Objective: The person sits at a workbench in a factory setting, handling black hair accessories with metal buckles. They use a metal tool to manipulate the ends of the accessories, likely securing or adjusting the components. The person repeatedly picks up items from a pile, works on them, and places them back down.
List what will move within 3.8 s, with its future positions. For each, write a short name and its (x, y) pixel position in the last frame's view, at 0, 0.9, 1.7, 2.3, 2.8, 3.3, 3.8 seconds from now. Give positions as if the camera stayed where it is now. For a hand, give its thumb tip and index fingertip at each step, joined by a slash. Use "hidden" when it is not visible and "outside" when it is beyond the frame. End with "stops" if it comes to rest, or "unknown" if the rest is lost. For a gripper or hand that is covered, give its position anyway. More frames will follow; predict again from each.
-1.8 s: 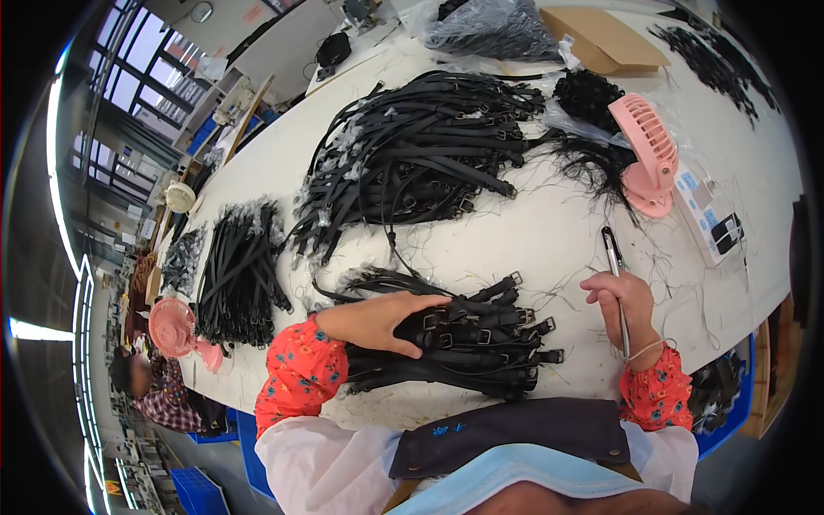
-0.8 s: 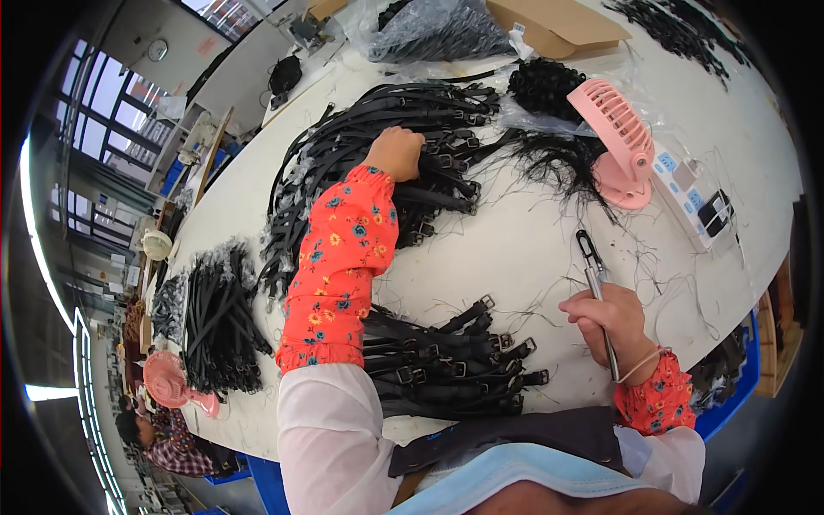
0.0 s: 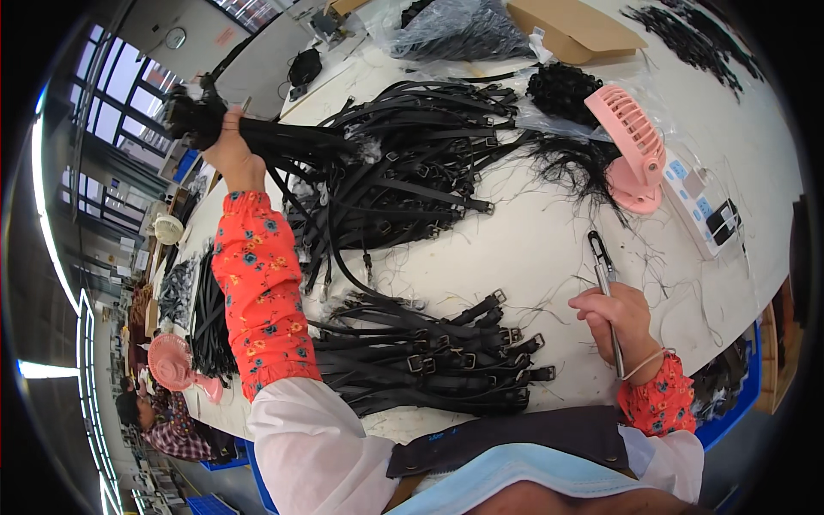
thick bundle of black straps: (270, 139) (148, 195) (404, 326) (401, 324) (401, 324) hidden hidden
small bunch of black straps: hidden hidden hidden (361, 244) (298, 248) (266, 274) (377, 276)
left hand: (239, 105)/(220, 104) (81, 148)/(70, 156) (469, 334)/(477, 286) (372, 214)/(348, 186) (258, 211)/(269, 203) (221, 247)/(228, 238) (382, 267)/(393, 247)

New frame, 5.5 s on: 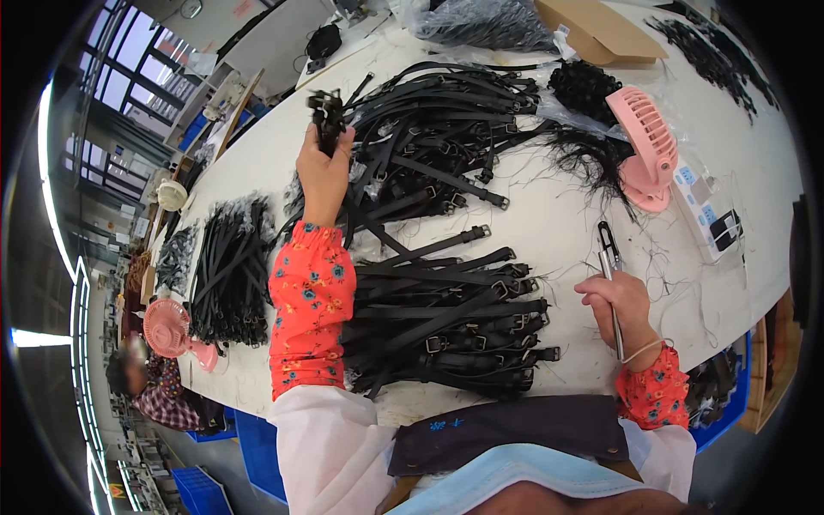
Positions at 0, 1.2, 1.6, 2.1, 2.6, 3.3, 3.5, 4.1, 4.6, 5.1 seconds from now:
bundle of black buckled straps: (335, 161) (231, 227) (278, 174) (332, 173) (369, 221) (378, 166) (387, 175) (412, 196) (398, 184) (236, 219)
left hand: (349, 136)/(337, 124) (145, 189)/(150, 180) (285, 155)/(279, 151) (345, 158)/(331, 150) (392, 223)/(398, 204) (394, 157)/(390, 132) (410, 168)/(410, 143) (448, 182)/(446, 165) (440, 181)/(427, 152) (211, 163)/(208, 168)

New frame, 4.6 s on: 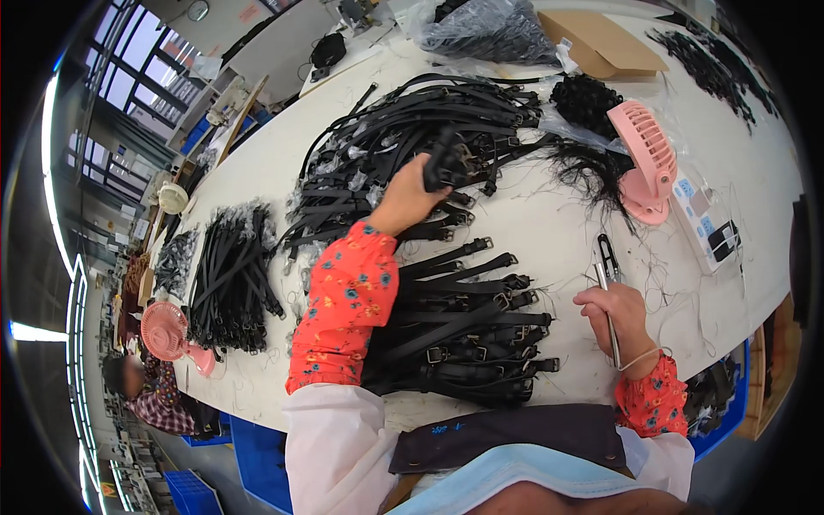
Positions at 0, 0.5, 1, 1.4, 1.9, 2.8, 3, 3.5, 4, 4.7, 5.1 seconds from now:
silver corded pen tool: (610, 322) (611, 322) (611, 317) (576, 301) (421, 272) (414, 269) (449, 254) (614, 251) (629, 272) stops
bundle of black buckled straps: (406, 193) (243, 219) (240, 253) (244, 284) (257, 293) (255, 297) (220, 298) (288, 263) (392, 256) (339, 227) (223, 235)
left hand: (447, 191)/(436, 162) (222, 162)/(219, 167) (231, 210)/(221, 181) (256, 244)/(254, 231) (286, 279)/(276, 258) (278, 270)/(268, 246) (194, 247)/(193, 234) (288, 253)/(292, 219) (410, 251)/(428, 230) (361, 220)/(362, 196) (168, 207)/(173, 206)
right hand: (587, 305)/(584, 300) (587, 304)/(584, 299) (591, 298)/(587, 295) (550, 296)/(533, 271) (383, 279)/(369, 271) (380, 276)/(368, 270) (409, 259)/(396, 250) (588, 237)/(569, 218) (612, 261)/(598, 242) (620, 257)/(604, 238) (622, 254)/(608, 236)

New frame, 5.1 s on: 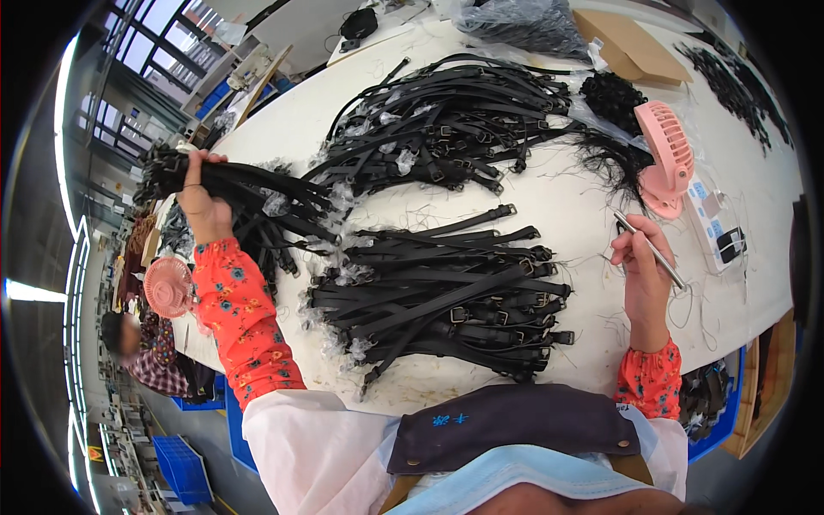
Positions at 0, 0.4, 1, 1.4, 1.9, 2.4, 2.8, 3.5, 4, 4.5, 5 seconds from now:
silver corded pen tool: (650, 251) (649, 252) (650, 254) (651, 255) (645, 254) (647, 258) (648, 258) (543, 348) (551, 275) (540, 274) (519, 277)
bundle of black buckled straps: (245, 187) (259, 173) (393, 163) (280, 183) (349, 204) (432, 236) (430, 234) hidden hidden hidden hidden
pile of black buckled straps: (442, 303) (442, 303) (442, 303) (442, 303) (442, 303) (442, 303) (442, 303) (434, 288) (434, 238) (444, 187) (437, 199)
left hand: (191, 154)/(196, 154) (276, 125)/(263, 117) (414, 157)/(414, 143) (278, 131)/(273, 126) (357, 196)/(362, 164) (454, 253)/(474, 214) (438, 275)/(447, 215) (439, 372)/(416, 328) (453, 292)/(436, 246) (446, 240)/(429, 195) (413, 262)/(398, 229)

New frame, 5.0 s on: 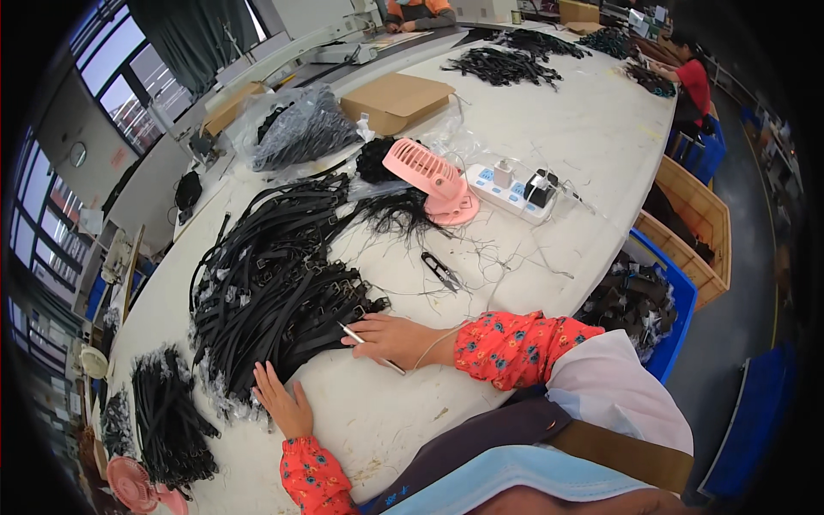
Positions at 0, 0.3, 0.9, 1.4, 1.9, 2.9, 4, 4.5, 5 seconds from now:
silver corded pen tool: (372, 349) (373, 352) (383, 335) (392, 334) (433, 324) (404, 361) (405, 368) (398, 344) (398, 347)
single black buckled strap: hidden hidden hidden (293, 367) (347, 394) (325, 414) stops
left hand: (293, 384)/(267, 363) (291, 393)/(270, 372) (296, 379)/(283, 368) (294, 380)/(287, 374) (307, 421)/(305, 401) (368, 384)/(364, 371) (374, 391)/(369, 389) stops
right hand: (375, 357)/(360, 354) (379, 360)/(364, 359) (383, 338)/(371, 339) (390, 334)/(377, 336) (413, 326)/(404, 325) (401, 367)/(385, 369) (398, 379)/(384, 372) (387, 355)/(385, 367) (384, 356)/(388, 370)

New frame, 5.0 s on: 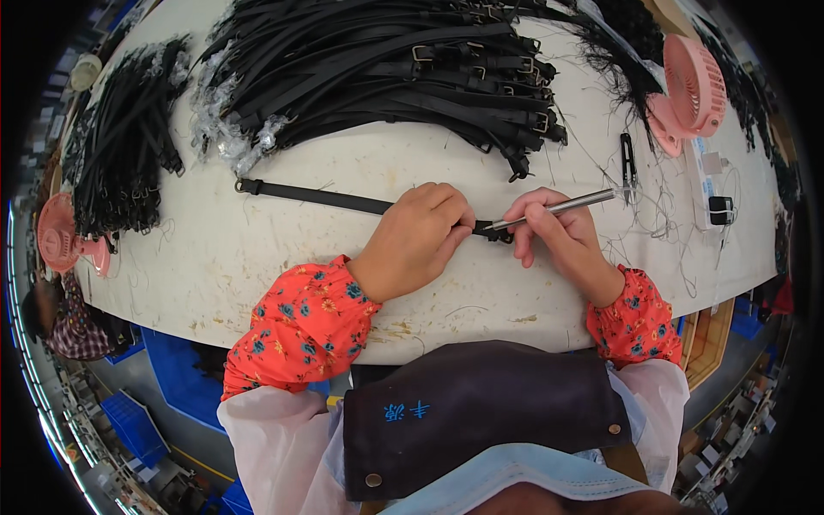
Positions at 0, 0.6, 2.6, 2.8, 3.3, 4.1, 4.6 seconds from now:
left hand: (460, 232)/(465, 226) (465, 228)/(466, 221) (466, 216)/(469, 212) (465, 216)/(468, 213) (465, 216)/(468, 212) (449, 234)/(455, 225) (456, 236)/(469, 216)

